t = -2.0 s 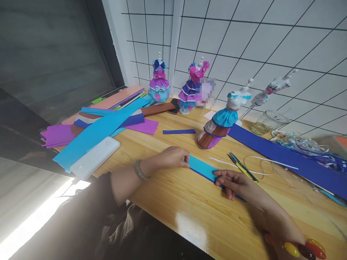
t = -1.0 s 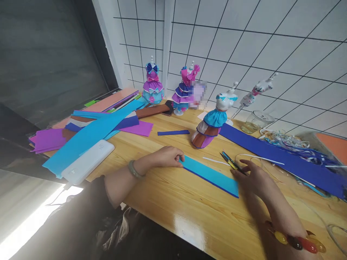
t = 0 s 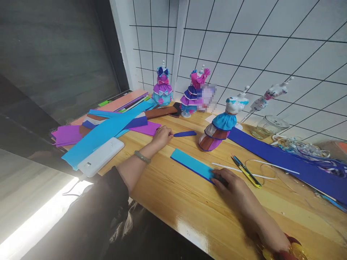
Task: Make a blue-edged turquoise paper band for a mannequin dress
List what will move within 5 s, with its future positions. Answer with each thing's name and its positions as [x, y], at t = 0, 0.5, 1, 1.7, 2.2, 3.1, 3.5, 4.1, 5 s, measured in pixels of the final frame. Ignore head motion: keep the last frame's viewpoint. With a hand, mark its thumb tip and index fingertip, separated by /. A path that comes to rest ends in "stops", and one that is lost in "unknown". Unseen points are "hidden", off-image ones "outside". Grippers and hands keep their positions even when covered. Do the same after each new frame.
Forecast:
blue-edged turquoise paper band: [197, 167] [199, 168] [208, 174] [215, 178] [215, 178] [214, 177] [215, 179] [201, 166] [201, 166]
large dark blue paper sheet: [287, 160] [287, 160] [287, 160] [287, 160] [297, 168] [288, 172] [283, 174] [244, 196] [240, 201]
left hand: [173, 136]/[172, 135] [172, 136]/[172, 134] [192, 159]/[193, 157] [191, 164]/[192, 163] [191, 164]/[192, 162] [191, 164]/[192, 162] [195, 163]/[195, 162] [196, 177]/[203, 167] [195, 187]/[211, 185]
right hand: [214, 179]/[211, 174] [218, 176]/[213, 174] [223, 172]/[218, 170] [250, 162]/[248, 162] [250, 157]/[252, 151] unknown

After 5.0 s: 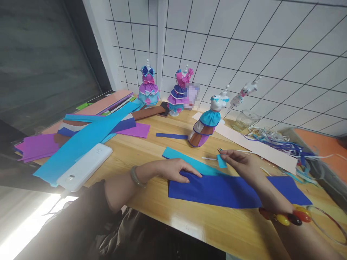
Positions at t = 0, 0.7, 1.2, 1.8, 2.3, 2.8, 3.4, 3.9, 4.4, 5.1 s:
blue-edged turquoise paper band: [192, 162] [192, 162] [192, 162] [196, 161] [194, 157] [207, 157] [205, 153] stops
large dark blue paper sheet: [233, 191] [232, 191] [225, 169] [222, 184] [221, 186] [221, 186] [221, 186] [223, 183] stops
small turquoise paper scrap: [221, 161] [251, 159] stops
left hand: [190, 183]/[204, 179] [190, 180]/[203, 169] [177, 155]/[189, 145] [176, 165]/[179, 159] [175, 152]/[176, 144] [176, 151]/[176, 152] [173, 138]/[178, 131] [190, 176]/[193, 164] [193, 178]/[191, 179] [190, 167]/[189, 168]
right hand: [221, 157]/[219, 155] [225, 187]/[217, 175] [277, 188]/[274, 185] [253, 219]/[248, 202] [208, 175]/[204, 170] [235, 162]/[231, 161] [235, 160]/[237, 170] [228, 189]/[223, 180] [225, 201]/[220, 196] [238, 194]/[233, 190]

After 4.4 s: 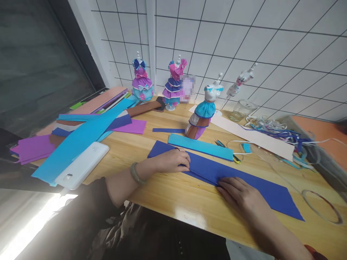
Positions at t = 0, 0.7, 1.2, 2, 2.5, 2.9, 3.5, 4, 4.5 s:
large dark blue paper sheet: [216, 173] [214, 173] [215, 172] [214, 173] [216, 173] [221, 184] [216, 186] [210, 188] [207, 178]
left hand: [190, 170]/[188, 171] [186, 160]/[186, 161] [186, 156]/[187, 156] [186, 158]/[187, 150] [181, 172]/[182, 164] [183, 173]/[185, 163] [182, 156]/[182, 153] [175, 149]/[174, 148] [173, 147]/[171, 147]
right hand: [221, 190]/[218, 186] [234, 182]/[230, 179] [232, 186]/[228, 183] [226, 169]/[225, 173] [234, 202]/[225, 195] [232, 219]/[225, 213] [241, 184]/[237, 173] [242, 176]/[240, 174] [245, 170]/[243, 168]

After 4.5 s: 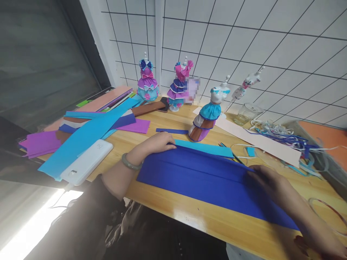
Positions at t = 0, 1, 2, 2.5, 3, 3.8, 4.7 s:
large dark blue paper sheet: [211, 180] [204, 156] [205, 152] [204, 157] [203, 152] [206, 151] [202, 153]
left hand: [176, 148]/[174, 148] [184, 167]/[183, 158] [180, 144]/[183, 147] [185, 165]/[184, 167] [179, 153]/[182, 155] [179, 154]/[176, 155] [176, 157]/[174, 160]
right hand: [249, 175]/[247, 172] [224, 173]/[222, 170] [236, 165]/[233, 163] [230, 185]/[227, 182] [225, 169]/[220, 167] [225, 177]/[222, 174] [258, 194]/[255, 194]

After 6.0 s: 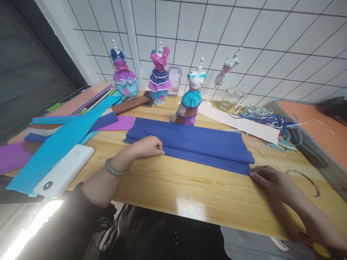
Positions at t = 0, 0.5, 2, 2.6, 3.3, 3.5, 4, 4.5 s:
right hand: [249, 174]/[250, 178] [249, 174]/[252, 178] [248, 173]/[258, 181] [249, 173]/[257, 177] [249, 182]/[236, 171] [247, 184]/[236, 171] [240, 183]/[231, 167] [168, 187]/[168, 163]

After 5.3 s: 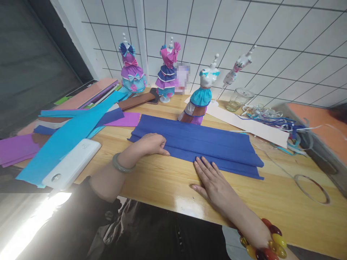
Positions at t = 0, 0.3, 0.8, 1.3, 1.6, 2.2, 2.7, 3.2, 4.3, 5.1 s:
right hand: [192, 185]/[193, 162] [209, 185]/[208, 165] unknown

